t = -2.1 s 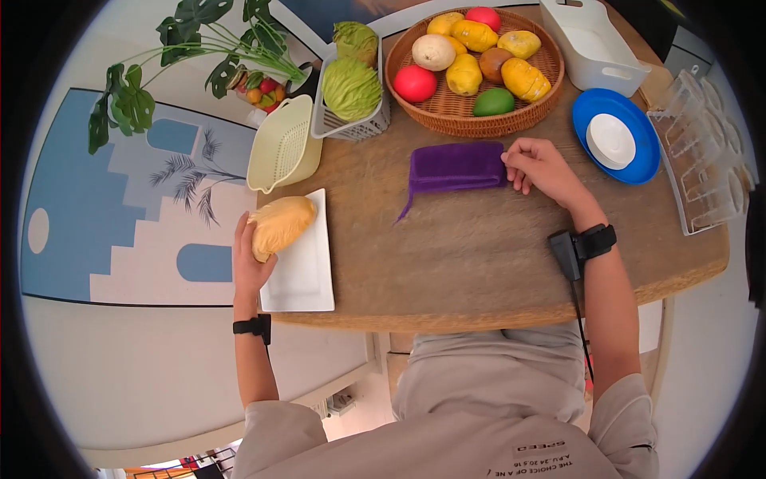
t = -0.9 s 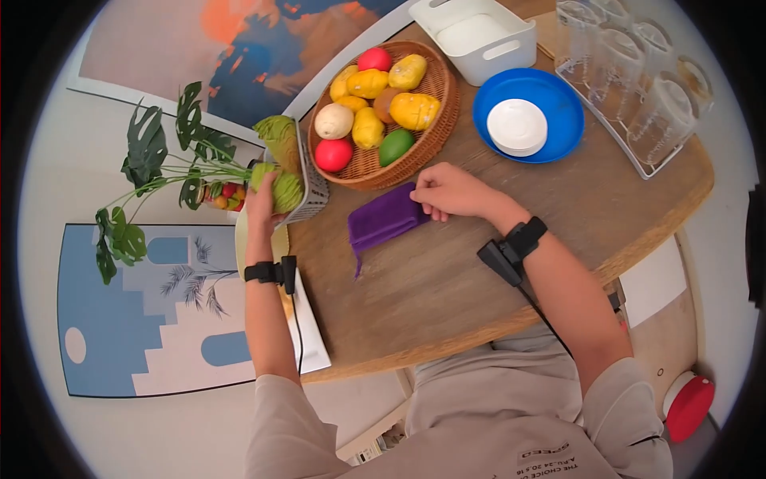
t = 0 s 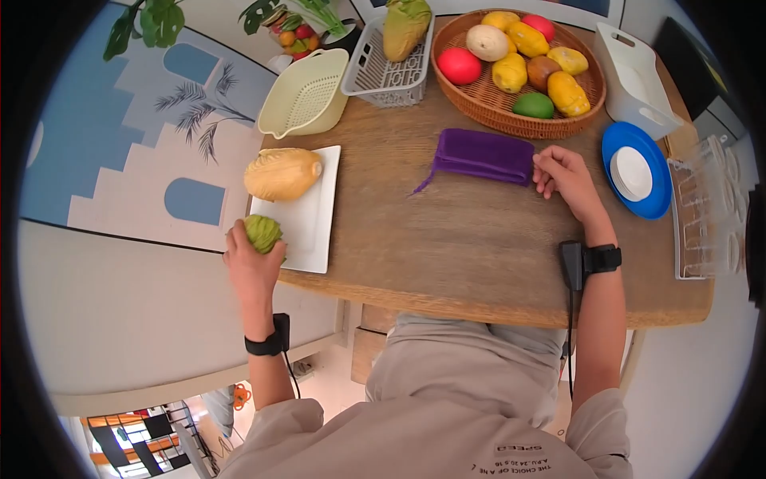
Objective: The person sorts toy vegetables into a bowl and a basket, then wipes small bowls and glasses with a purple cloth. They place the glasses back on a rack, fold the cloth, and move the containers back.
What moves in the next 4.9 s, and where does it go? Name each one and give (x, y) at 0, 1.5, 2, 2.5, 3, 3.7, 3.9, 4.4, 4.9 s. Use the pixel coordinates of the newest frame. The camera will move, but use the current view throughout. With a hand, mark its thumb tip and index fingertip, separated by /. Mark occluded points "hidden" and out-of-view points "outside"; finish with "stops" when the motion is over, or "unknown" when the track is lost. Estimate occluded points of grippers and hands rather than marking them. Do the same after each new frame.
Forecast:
green toy cabbage: (261, 234) (280, 230) stops
yellow toy cabbage with green tip: (406, 29) (321, 21) (245, 183) (252, 191) stops
purple cloth: (483, 157) (483, 157) (483, 157) (483, 157) (486, 156) (475, 164) (474, 163) (468, 163) (434, 141)
white plastic bin with handles: (634, 79) (634, 79) (634, 79) (634, 79) (634, 79) (626, 66) (634, 61) (589, 211) (517, 253)
left hand: (276, 244)/(242, 219) (282, 18)/(274, 18) (207, 189)/(226, 177) (208, 196)/(198, 191) (454, 151)/(448, 124) (438, 153)/(448, 137) (437, 153)/(445, 132) (439, 154)/(447, 133) (400, 133)/(405, 120)
right hand: (534, 157)/(536, 168) (538, 156)/(536, 167) (541, 153)/(540, 165) (543, 155)/(540, 165) (567, 219)/(560, 220) (655, 99)/(653, 107) (668, 86)/(664, 92) (682, 241)/(679, 261) (596, 272)/(597, 287)

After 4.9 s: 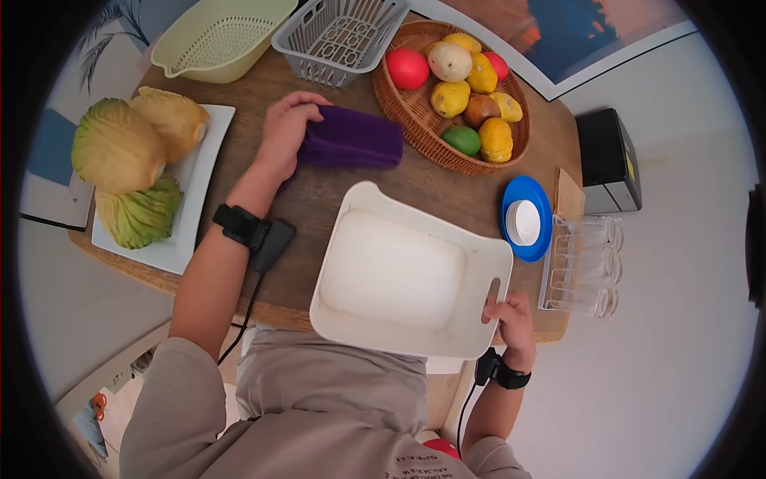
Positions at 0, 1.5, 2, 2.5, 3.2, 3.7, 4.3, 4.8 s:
purple cloth: (348, 138) (338, 119) stops
white plastic bin with handles: (407, 275) (420, 256) stops
cream toy onion: (449, 61) (434, 278) (441, 276) (446, 286) (441, 270) (451, 275) (463, 286) (337, 108)
left hand: (317, 117)/(328, 104) (423, 290)/(435, 253) (401, 304)/(431, 248) (404, 305)/(444, 246) (406, 301)/(443, 237) (404, 305)/(443, 231) (406, 311)/(443, 231) (330, 130)/(327, 106)
right hand: (486, 306)/(485, 318) (438, 299)/(452, 257) (441, 307)/(479, 244) (451, 315)/(475, 245) (442, 292)/(455, 233) (451, 298)/(460, 235) (439, 315)/(468, 231) (461, 282)/(450, 256)

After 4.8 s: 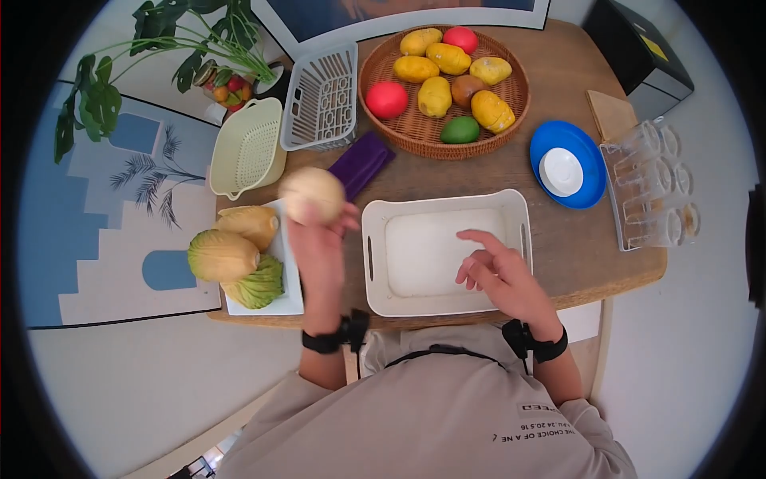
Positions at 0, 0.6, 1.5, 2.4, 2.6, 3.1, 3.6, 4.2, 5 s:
cream toy onion: (311, 196) (263, 129) stops
green toy lime: (460, 129) (460, 129) (468, 131) (449, 266) (448, 266) (442, 266) (257, 174) (263, 164) (263, 164)
red toy tomato: (387, 99) (387, 99) (387, 99) (387, 99) (387, 99) (387, 99) (387, 99) (387, 99) (437, 258)
left hand: (318, 208)/(319, 187) (285, 166)/(264, 168) (468, 145)/(476, 119) (441, 287)/(452, 237) (441, 285)/(449, 235) (440, 287)/(448, 238) (248, 179)/(272, 161) (424, 116)/(411, 117) (439, 239)/(441, 217)
right hand: (472, 263)/(459, 243) (459, 279)/(453, 265) (460, 282)/(455, 268) (452, 284)/(454, 244) (452, 282)/(457, 242) (452, 272)/(459, 258) (464, 271)/(464, 276) (467, 278)/(464, 278) (463, 290)/(471, 226)

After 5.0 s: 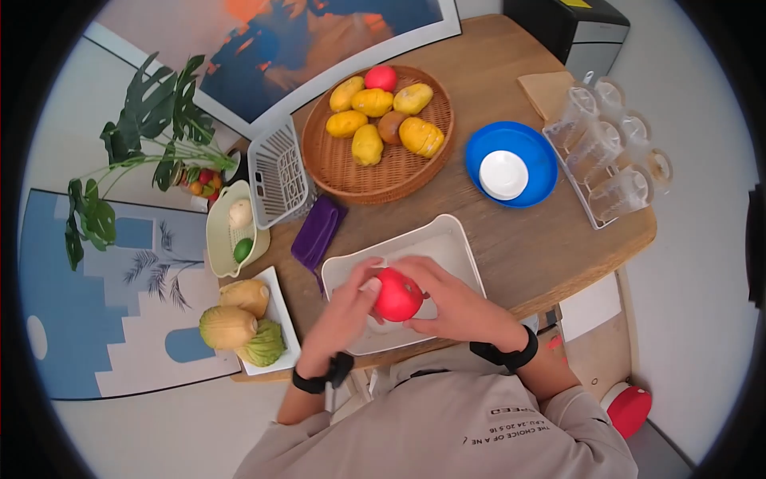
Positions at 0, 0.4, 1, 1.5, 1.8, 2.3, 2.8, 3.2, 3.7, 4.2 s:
red toy tomato: (396, 295) (401, 297) (393, 297) (234, 225) (242, 213) stops
yellow toy potato: (366, 145) (366, 145) (366, 145) (366, 145) (366, 145) (360, 169) (402, 318) (404, 303) (392, 297) (254, 254)
left hand: (375, 282)/(379, 260) (404, 325)/(386, 267) (376, 306)/(368, 266) (260, 246)/(273, 240) (362, 182)/(354, 165) (357, 172)/(360, 155) (399, 331)/(403, 295) (398, 312)/(393, 287) (398, 327)/(387, 277) (243, 259)/(259, 242)
right hand: (406, 321)/(397, 265) (395, 314)/(393, 262) (407, 292)/(405, 278) (405, 306)/(403, 297) (408, 309)/(403, 300) (411, 307)/(406, 281) (411, 309)/(400, 289) (416, 321)/(402, 282) (400, 305)/(401, 277) (406, 304)/(417, 312)

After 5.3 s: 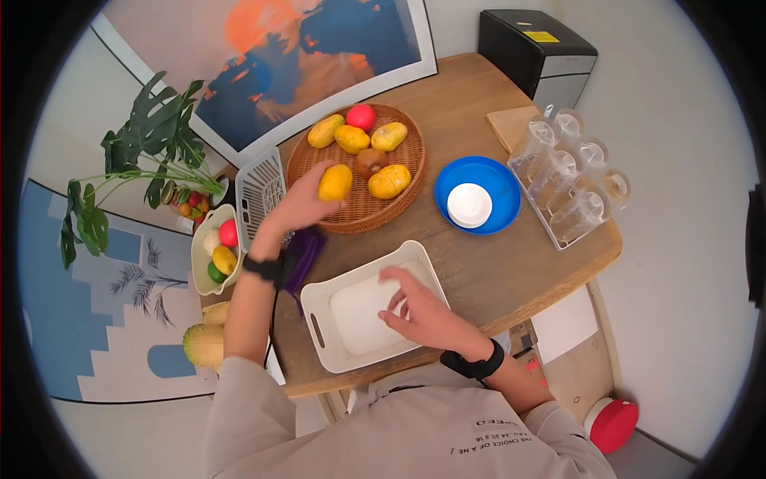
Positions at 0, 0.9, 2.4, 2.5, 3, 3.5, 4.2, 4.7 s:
yellow toy potato: (335, 183) (359, 307) (219, 258) (233, 250) stops
yellow toy potato: (389, 181) (389, 181) (389, 181) (389, 181) (389, 181) (378, 175) (369, 312) (370, 312)
left hand: (342, 210)/(336, 166) (358, 328)/(346, 293) (220, 283)/(229, 270) (234, 280)/(240, 267) (375, 207)/(372, 182) (381, 201)/(375, 161) (359, 329)/(351, 284) (369, 332)/(355, 283)
right hand: (385, 316)/(380, 285) (373, 325)/(366, 288) (379, 309)/(398, 332) (377, 311)/(397, 331) (377, 343)/(400, 336) (380, 333)/(391, 323) (376, 320)/(374, 285) (374, 320)/(375, 287)

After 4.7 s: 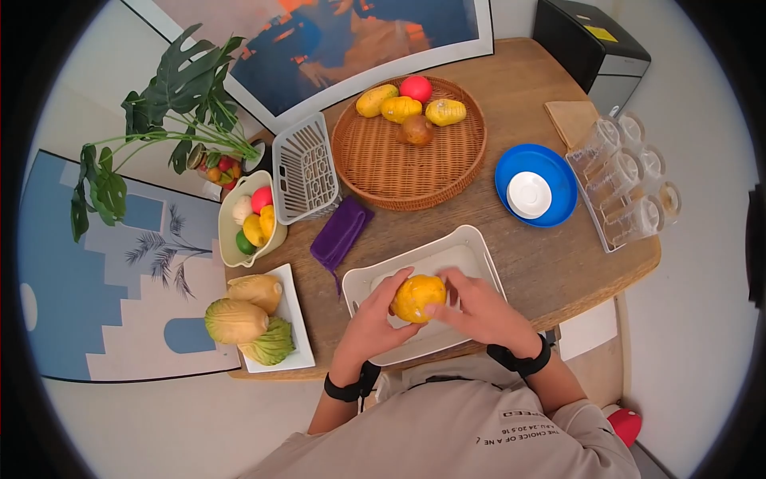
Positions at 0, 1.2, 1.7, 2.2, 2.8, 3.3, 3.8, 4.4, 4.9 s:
yellow toy potato: (419, 298) (241, 250) stops
yellow toy potato: (401, 109) (401, 109) (408, 119) (422, 309) (420, 308) (426, 298) (405, 288) (254, 196) (254, 196)
brown toy pear: (415, 129) (415, 129) (415, 129) (415, 129) (415, 129) (415, 129) (415, 129) (415, 129) (412, 179)
left hand: (421, 322)/(413, 268) (375, 176)/(373, 169) (399, 131)/(407, 102) (418, 333)/(421, 277) (412, 326)/(404, 277) (415, 325)/(402, 283) (386, 310)/(365, 269) (343, 250)/(348, 237) (444, 160)/(447, 126)
right hand: (432, 311)/(434, 274) (441, 309)/(438, 304) (444, 309)/(443, 306) (450, 316)/(425, 288) (425, 320)/(419, 282) (428, 323)/(411, 275) (436, 293)/(451, 310) (434, 316)/(444, 313) (431, 348)/(443, 322)

